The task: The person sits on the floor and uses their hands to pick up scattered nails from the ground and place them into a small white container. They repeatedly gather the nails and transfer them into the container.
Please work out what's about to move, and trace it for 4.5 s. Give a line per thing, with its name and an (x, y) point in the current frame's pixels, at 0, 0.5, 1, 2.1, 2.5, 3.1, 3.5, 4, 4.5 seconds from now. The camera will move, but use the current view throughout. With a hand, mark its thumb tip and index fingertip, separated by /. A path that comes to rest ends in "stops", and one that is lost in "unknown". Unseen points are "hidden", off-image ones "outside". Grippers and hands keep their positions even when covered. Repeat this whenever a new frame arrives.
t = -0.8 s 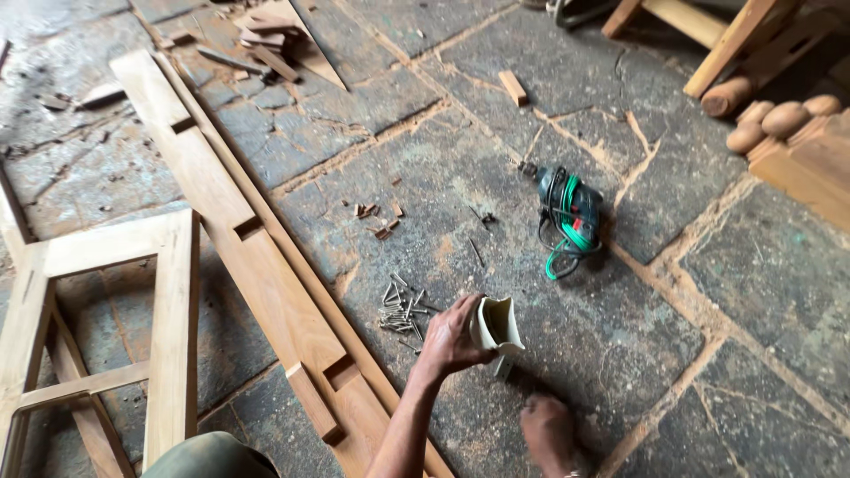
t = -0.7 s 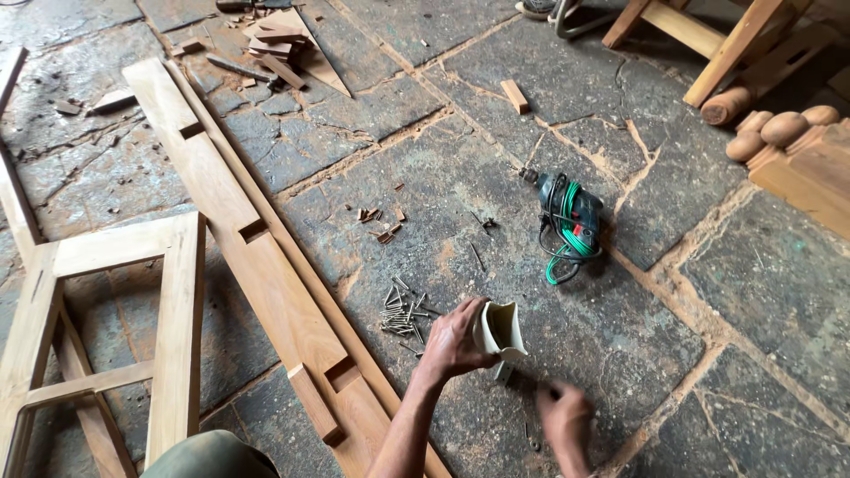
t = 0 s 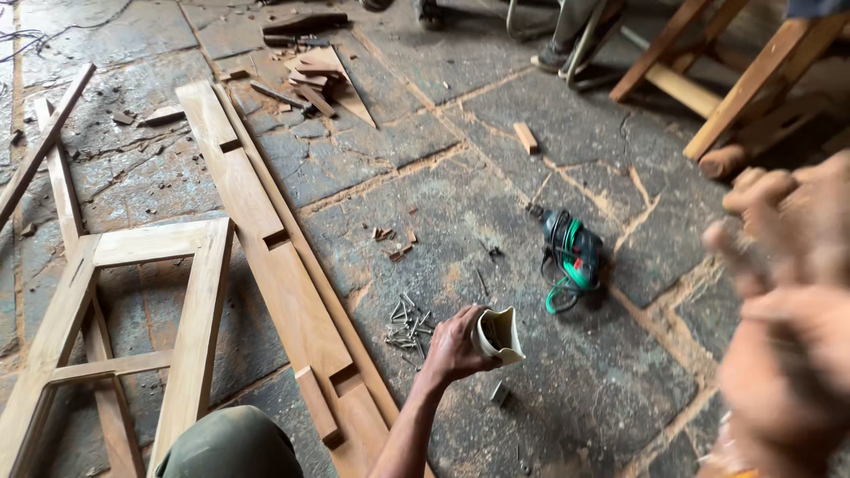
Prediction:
small white container: (497, 336) (439, 282) (462, 295) (458, 340) (488, 373) (474, 358) (476, 361) (525, 395) (541, 427)
small grey metal piece: (499, 394) (499, 394) (499, 394) (499, 394) (496, 397) (493, 400) (510, 360) hidden hidden
left hand: (500, 359)/(489, 311) (455, 306)/(421, 260) (473, 324)/(444, 271) (466, 358)/(443, 307) (482, 393)/(473, 335) (472, 381)/(459, 327) (474, 386)/(464, 329) (518, 425)/(523, 352) (413, 360)/(420, 340)
right hand: (729, 321)/(803, 228) (503, 456)/(513, 430) (508, 460)/(509, 443) outside (522, 393)/(522, 398) (494, 394)/(508, 399) (511, 372)/(511, 374) (489, 437)/(509, 385) (509, 447)/(557, 415)

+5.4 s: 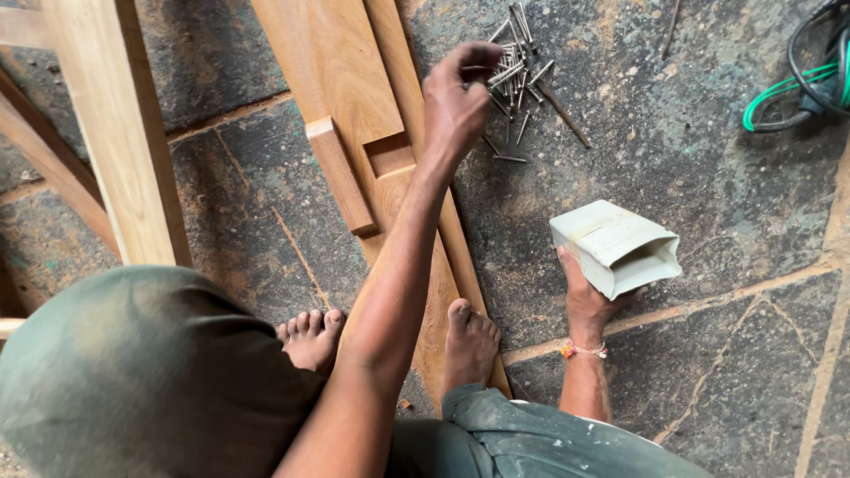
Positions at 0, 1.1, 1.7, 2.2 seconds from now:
small white container: (615, 247) (628, 273) (629, 277) (563, 264)
left hand: (471, 85)/(494, 59) (500, 90)/(496, 89) (557, 141)/(555, 122) (304, 330)/(298, 323)
right hand: (565, 252)/(615, 237) (578, 268)/(616, 252) (571, 256)/(598, 248) (528, 249)/(542, 245)

